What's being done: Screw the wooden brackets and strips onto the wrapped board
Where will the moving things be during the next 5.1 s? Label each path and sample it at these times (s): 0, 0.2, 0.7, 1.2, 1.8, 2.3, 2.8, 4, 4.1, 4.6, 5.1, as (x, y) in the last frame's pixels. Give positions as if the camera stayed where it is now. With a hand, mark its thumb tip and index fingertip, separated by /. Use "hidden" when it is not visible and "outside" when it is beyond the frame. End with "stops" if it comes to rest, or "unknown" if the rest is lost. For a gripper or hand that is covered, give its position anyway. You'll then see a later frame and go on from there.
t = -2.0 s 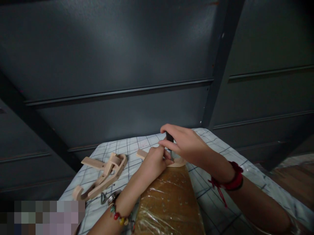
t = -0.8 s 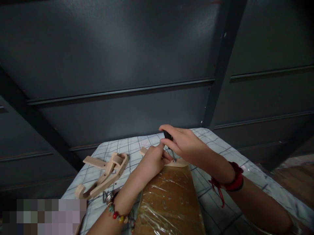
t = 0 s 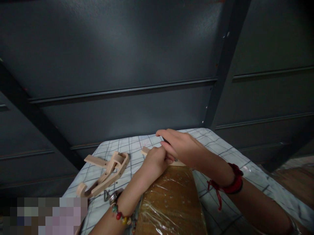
black-handled screwdriver: (167, 142) (169, 140) (169, 140) (172, 138) (174, 138) (173, 137) (172, 142) (170, 142) stops
left hand: (167, 159)/(171, 160) (167, 160)/(172, 157) (167, 161)/(173, 158) (168, 161)/(173, 151) (170, 160)/(173, 144) (170, 161)/(174, 147) (170, 162)/(175, 147) (174, 163)/(173, 161) (174, 162)/(172, 162) (171, 160)/(172, 162) (168, 161)/(172, 161)
right hand: (163, 144)/(156, 140) (164, 141)/(158, 137) (164, 139)/(160, 137) (166, 140)/(163, 132) (169, 138)/(163, 133) (167, 140)/(164, 130) (171, 142)/(160, 132) (166, 144)/(163, 138) (166, 144)/(165, 140) (165, 147)/(156, 143) (169, 145)/(160, 141)

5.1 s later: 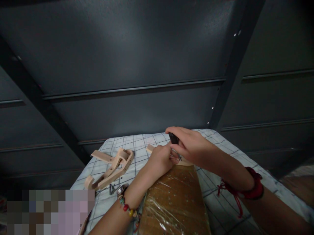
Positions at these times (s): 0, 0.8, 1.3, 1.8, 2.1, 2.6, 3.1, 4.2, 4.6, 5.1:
black-handled screwdriver: (175, 141) (180, 136) (184, 136) (184, 137) (184, 137) (183, 138) (185, 137) (178, 141) stops
left hand: (173, 159)/(177, 159) (179, 161)/(182, 147) (178, 158)/(180, 139) (180, 160)/(180, 135) (178, 160)/(178, 135) (180, 160)/(175, 132) (176, 159)/(173, 132) (177, 160)/(181, 143) (176, 160)/(183, 148) (175, 159)/(183, 148)
right hand: (175, 143)/(166, 139) (178, 138)/(171, 130) (182, 139)/(177, 134) (184, 139)/(179, 134) (183, 139)/(179, 135) (182, 141)/(178, 136) (183, 140)/(179, 136) (177, 144)/(175, 142) (177, 142)/(176, 139) (177, 141)/(175, 137)

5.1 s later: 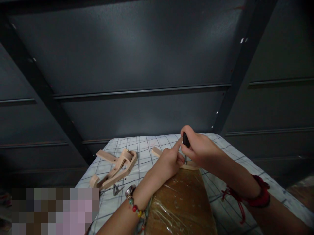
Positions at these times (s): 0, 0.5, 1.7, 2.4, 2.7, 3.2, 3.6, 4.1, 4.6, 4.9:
black-handled screwdriver: (186, 142) (184, 144) (184, 144) (184, 144) (180, 143) (181, 142) (182, 146) (181, 142) (185, 141) (182, 143)
left hand: (180, 162)/(188, 152) (180, 163)/(185, 158) (179, 161)/(184, 160) (182, 163)/(186, 157) (181, 162)/(183, 163) (181, 162)/(184, 161) stops
right hand: (184, 145)/(182, 140) (182, 146)/(180, 142) (178, 146)/(180, 144) (183, 149)/(181, 145) (177, 147)/(177, 143) (177, 144)/(175, 138) (182, 150)/(169, 135) (179, 147)/(177, 139) (185, 143)/(183, 137) (182, 145)/(178, 139)

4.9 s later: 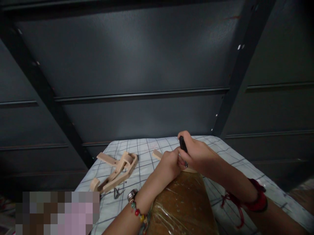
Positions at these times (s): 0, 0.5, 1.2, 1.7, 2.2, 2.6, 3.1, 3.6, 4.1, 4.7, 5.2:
right hand: (183, 148)/(178, 142) (178, 148)/(175, 139) (179, 150)/(178, 144) (184, 152)/(173, 143) (180, 150)/(176, 144) (189, 151)/(176, 140) (180, 149)/(172, 140) (179, 149)/(175, 141) (179, 150)/(171, 143) (182, 152)/(175, 143) (185, 151)/(174, 141)

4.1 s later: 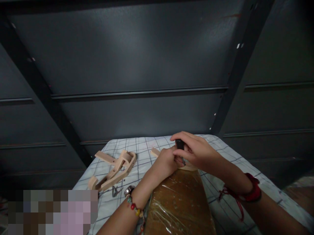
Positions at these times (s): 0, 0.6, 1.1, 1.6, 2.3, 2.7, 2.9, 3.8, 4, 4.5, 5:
black-handled screwdriver: (180, 146) (183, 145) (184, 148) (182, 147) (182, 145) (200, 135) (199, 135) (187, 146) (187, 145) (176, 143) (170, 145)
curved wooden hook bracket: (184, 168) (184, 168) (184, 168) (184, 168) (182, 167) (186, 168) (186, 167) (179, 165) (178, 165) stops
left hand: (181, 164)/(184, 163) (182, 165)/(186, 158) (183, 165)/(186, 156) (180, 163)/(184, 160) (178, 162)/(184, 155) (181, 162)/(190, 157) (182, 162)/(188, 167) (172, 161)/(173, 165) (172, 161)/(174, 164) (171, 162)/(173, 162) (171, 163)/(173, 161)
right hand: (177, 148)/(169, 141) (180, 150)/(174, 141) (184, 149)/(173, 139) (181, 147)/(173, 139) (176, 147)/(180, 146) (193, 135)/(193, 135) (193, 137)/(192, 137) (183, 150)/(182, 148) (184, 148)/(181, 146) (171, 147)/(168, 145) (167, 148)/(169, 147)

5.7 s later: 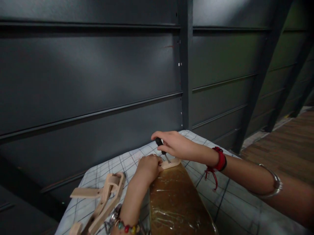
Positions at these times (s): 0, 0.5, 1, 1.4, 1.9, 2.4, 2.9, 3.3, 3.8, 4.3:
curved wooden hook bracket: (167, 165) (167, 166) (167, 165) (167, 166) (166, 165) (166, 166) (166, 166) (166, 166) (166, 166) (159, 169)
left hand: (160, 168)/(162, 164) (160, 168)/(163, 165) (160, 168)/(162, 164) (160, 168)/(162, 165) (161, 169)/(162, 165) (160, 168)/(162, 165) (160, 168)/(162, 165) (161, 168)/(162, 165) (161, 169)/(162, 165) (152, 176)/(154, 172)

